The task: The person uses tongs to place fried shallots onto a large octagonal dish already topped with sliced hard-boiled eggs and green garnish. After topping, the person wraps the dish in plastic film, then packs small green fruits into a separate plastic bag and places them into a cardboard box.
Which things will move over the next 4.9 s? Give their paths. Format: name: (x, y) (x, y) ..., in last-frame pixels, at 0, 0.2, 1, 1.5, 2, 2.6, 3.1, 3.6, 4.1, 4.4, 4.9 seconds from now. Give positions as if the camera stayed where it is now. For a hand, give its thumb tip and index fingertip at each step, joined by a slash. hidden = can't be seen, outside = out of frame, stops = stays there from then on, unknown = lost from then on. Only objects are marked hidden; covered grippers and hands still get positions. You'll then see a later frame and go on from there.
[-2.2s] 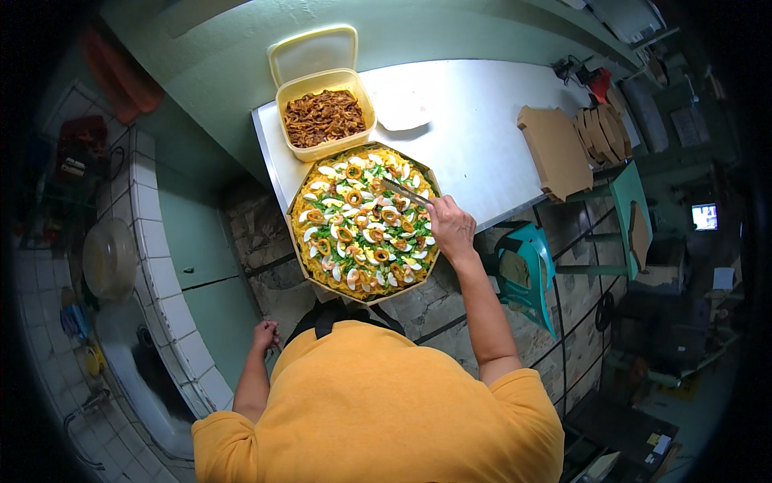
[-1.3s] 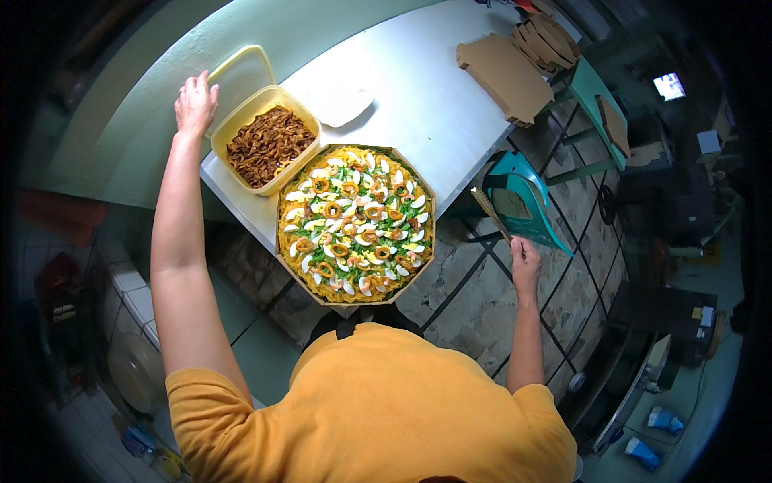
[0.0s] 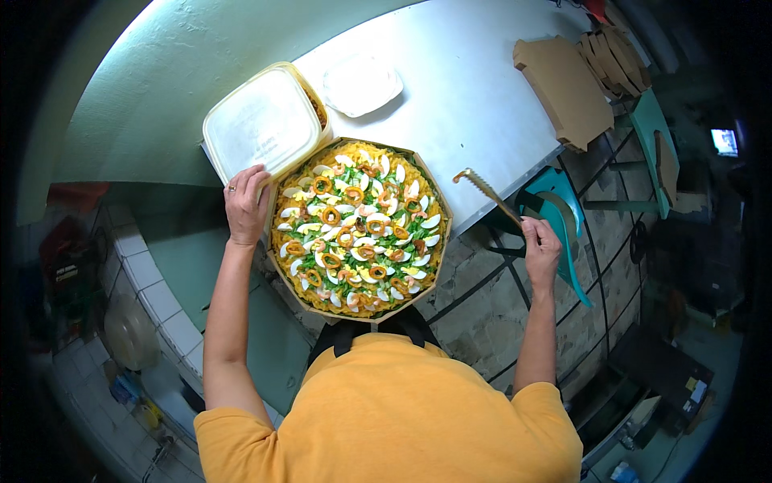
octagonal tray of noodles with egg slices: (358, 229) (358, 229) (358, 229) (358, 229) (358, 229) (358, 229) (358, 229) (365, 234) (366, 244) stops
metal tongs: (492, 196) (458, 198) (479, 185) (517, 192) (499, 158) (457, 107) (381, 94) stops
left hand: (267, 183)/(265, 174) (275, 174)/(273, 163) (282, 164)/(279, 157) (280, 142)/(275, 137) (363, 113)/(356, 89) (354, 103)/(352, 74) (306, 128)/(300, 109) (291, 287)/(295, 279) (283, 261)/(298, 261) (286, 256)/(302, 253) (281, 242)/(296, 239)
right hand: (525, 220)/(523, 218) (496, 203)/(496, 202) (510, 190)/(510, 187) (525, 204)/(522, 199) (498, 190)/(492, 181) (469, 152)/(466, 131) (423, 118)/(418, 110) (446, 180)/(438, 183) (460, 204)/(447, 205) (468, 221)/(456, 221) (466, 225)/(451, 223)

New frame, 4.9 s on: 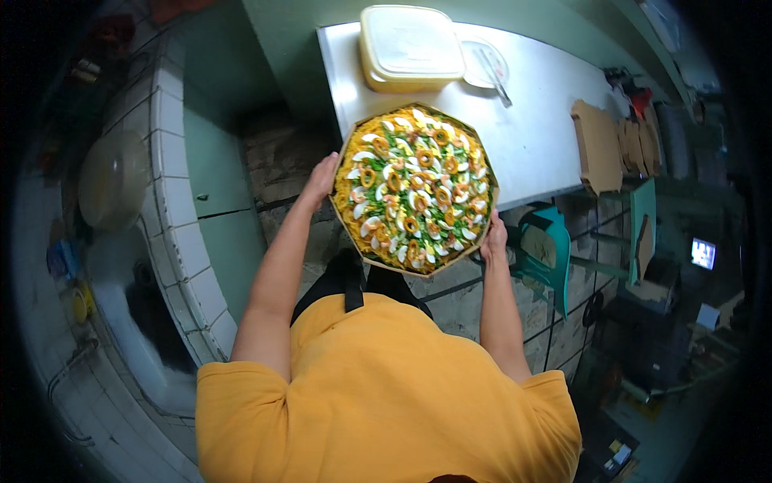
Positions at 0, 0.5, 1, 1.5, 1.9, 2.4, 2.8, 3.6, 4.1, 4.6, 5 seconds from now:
octagonal tray of noodles with egg slices: (414, 190) (406, 182) (399, 187) (399, 191) (396, 195) (401, 189) (402, 190) (497, 268) (528, 342) (509, 404) (490, 431)
left hand: (333, 151)/(340, 159) (329, 131)/(332, 146) (326, 137)/(331, 157) (327, 140)/(333, 157) unknown
right hand: (494, 209)/(481, 204) (487, 202)/(477, 202) (485, 205)/(469, 205) (485, 209)/(465, 207) (486, 212)/(465, 209) (487, 206)/(464, 201) (486, 217)/(464, 212) (537, 336)/(523, 322) (534, 406)/(531, 394) (505, 449)/(505, 440) (485, 468)/(482, 461)

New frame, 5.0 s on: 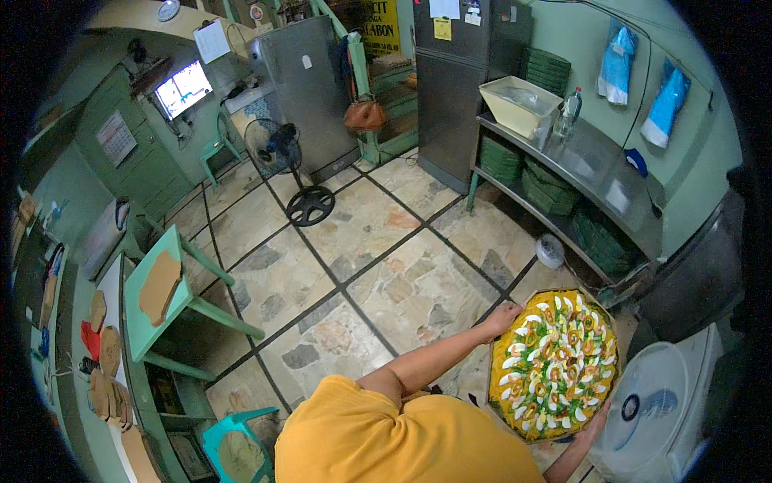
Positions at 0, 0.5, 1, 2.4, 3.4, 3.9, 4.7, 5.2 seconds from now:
octagonal tray of noodles with egg slices: (554, 365) (562, 277) (562, 235) stops
clear plastic film sheet: hidden hidden hidden hidden (577, 61) (570, 58) (572, 64) (503, 120)
left hand: (525, 302)/(521, 312) (542, 205)/(544, 213) (545, 171)/(547, 181) (608, 102)/(609, 107) (573, 62)/(575, 66) (563, 56)/(561, 58) (547, 52)/(549, 59) (530, 89)/(537, 98)
right hand: (613, 395)/(602, 385) (627, 279)/(615, 279) (612, 231)/(603, 237) (629, 278)/(623, 279) (580, 61)/(583, 61) (582, 52)/(583, 54) (569, 76)/(568, 78) (472, 163)/(474, 165)

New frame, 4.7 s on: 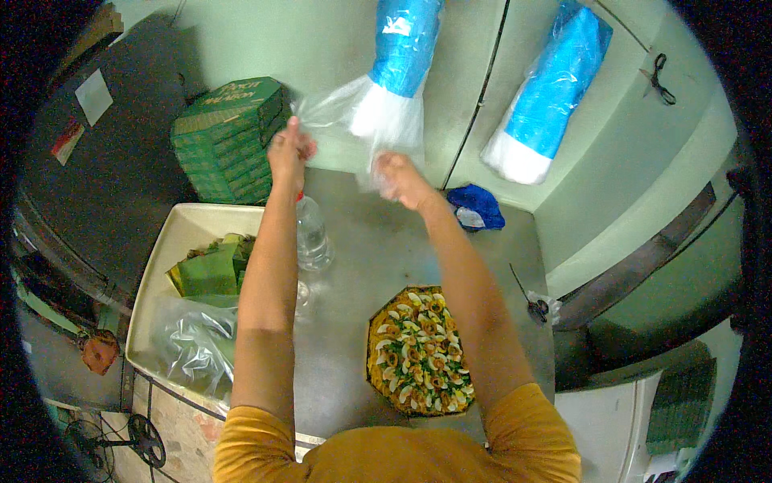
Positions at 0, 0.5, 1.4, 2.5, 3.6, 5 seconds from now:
clear plastic film sheet: (365, 127) (307, 395) outside outside (450, 343) (446, 371)
left hand: (296, 121)/(304, 135) (320, 317)/(335, 298) outside/(423, 480) outside (403, 266)/(397, 265) (370, 404)/(367, 402)
right hand: (371, 165)/(369, 169) outside/(336, 482) (483, 481)/(481, 479) outside (519, 280)/(522, 290) (548, 364)/(538, 360)

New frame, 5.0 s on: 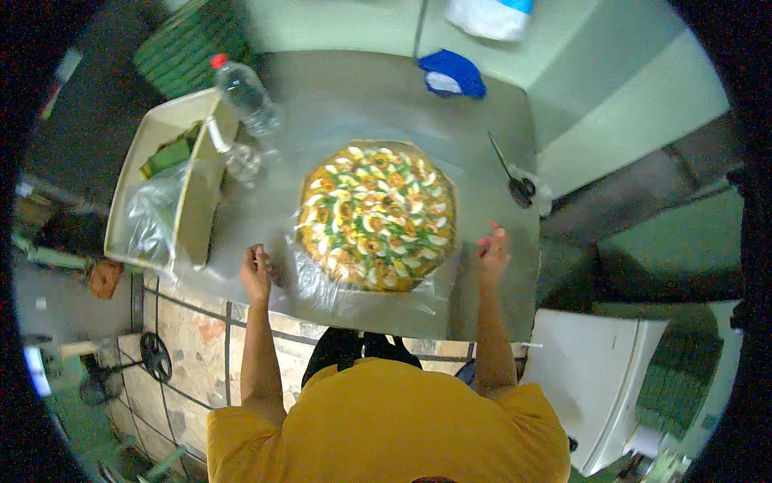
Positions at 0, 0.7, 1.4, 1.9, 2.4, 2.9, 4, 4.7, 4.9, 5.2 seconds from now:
crumpled clear plastic bag: (154, 220) (154, 220) outside outside outside outside outside outside outside outside
left hand: (259, 250)/(264, 251) outside/(274, 482) outside outside outside outside outside outside outside outside
right hand: (496, 231)/(486, 226) (151, 347)/(160, 336) outside outside outside outside outside outside outside outside

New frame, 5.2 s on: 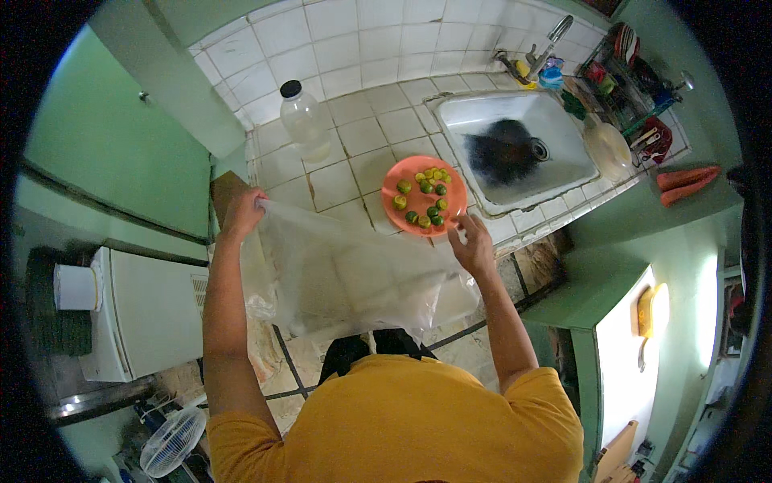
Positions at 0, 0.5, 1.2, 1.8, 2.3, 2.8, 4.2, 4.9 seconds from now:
small green citrus fruit: (435, 219) (435, 210) (338, 256) (338, 256) (338, 256) hidden hidden hidden
small green citrus fruit: (399, 202) (399, 202) (399, 202) (394, 194) (346, 245) stops
small green citrus fruit: (440, 190) (440, 190) (440, 190) (436, 192) (357, 253) stops
small green citrus fruit: hidden hidden (424, 184) (424, 184) (424, 184) (424, 184) (424, 184) (384, 173)
left hand: (261, 208)/(264, 198) (270, 178)/(269, 164) (311, 214)/(320, 202) (388, 197)/(382, 185) (351, 216)/(354, 210) (396, 184)/(399, 171) (383, 197)/(381, 184) (383, 183)/(375, 174)
right hand: (445, 236)/(455, 223) (422, 211)/(424, 192) (343, 247)/(348, 232) (419, 195)/(430, 191) (379, 227)/(384, 220) (411, 213)/(411, 202) (430, 191)/(436, 180) (425, 184)/(439, 177)

